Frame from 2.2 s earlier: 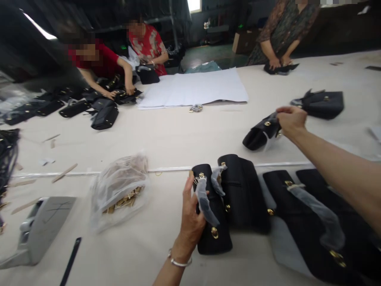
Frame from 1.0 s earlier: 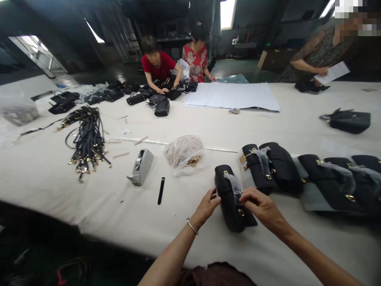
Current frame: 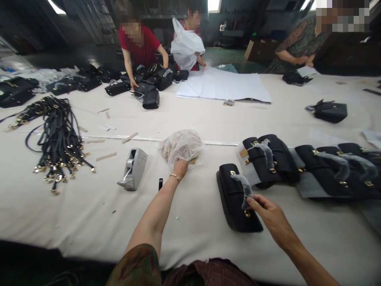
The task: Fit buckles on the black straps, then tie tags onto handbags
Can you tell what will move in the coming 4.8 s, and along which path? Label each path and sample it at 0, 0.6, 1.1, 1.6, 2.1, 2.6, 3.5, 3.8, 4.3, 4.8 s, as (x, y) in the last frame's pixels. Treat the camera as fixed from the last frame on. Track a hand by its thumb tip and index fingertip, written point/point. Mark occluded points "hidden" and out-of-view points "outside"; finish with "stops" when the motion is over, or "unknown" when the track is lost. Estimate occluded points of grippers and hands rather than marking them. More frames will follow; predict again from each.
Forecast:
brown paper tag with string: hidden hidden (219, 203) (257, 247) hidden hidden (249, 217) (244, 213) (232, 213) (220, 221)
left hand: (191, 166)/(188, 163) (189, 163)/(189, 163) (222, 184)/(216, 185) (260, 248)/(254, 247) (245, 196)/(252, 193) (240, 200)/(241, 203) (241, 216)/(239, 217) (245, 244)/(254, 224) (229, 211)/(231, 214) (219, 217)/(220, 221)
right hand: (248, 198)/(245, 199) (267, 206)/(263, 200) (253, 212)/(246, 195) (268, 244)/(270, 255) (257, 205)/(252, 202) (262, 214)/(260, 212) (253, 213)/(252, 210) (254, 210)/(252, 211) (262, 210)/(262, 202) (239, 191)/(232, 189)

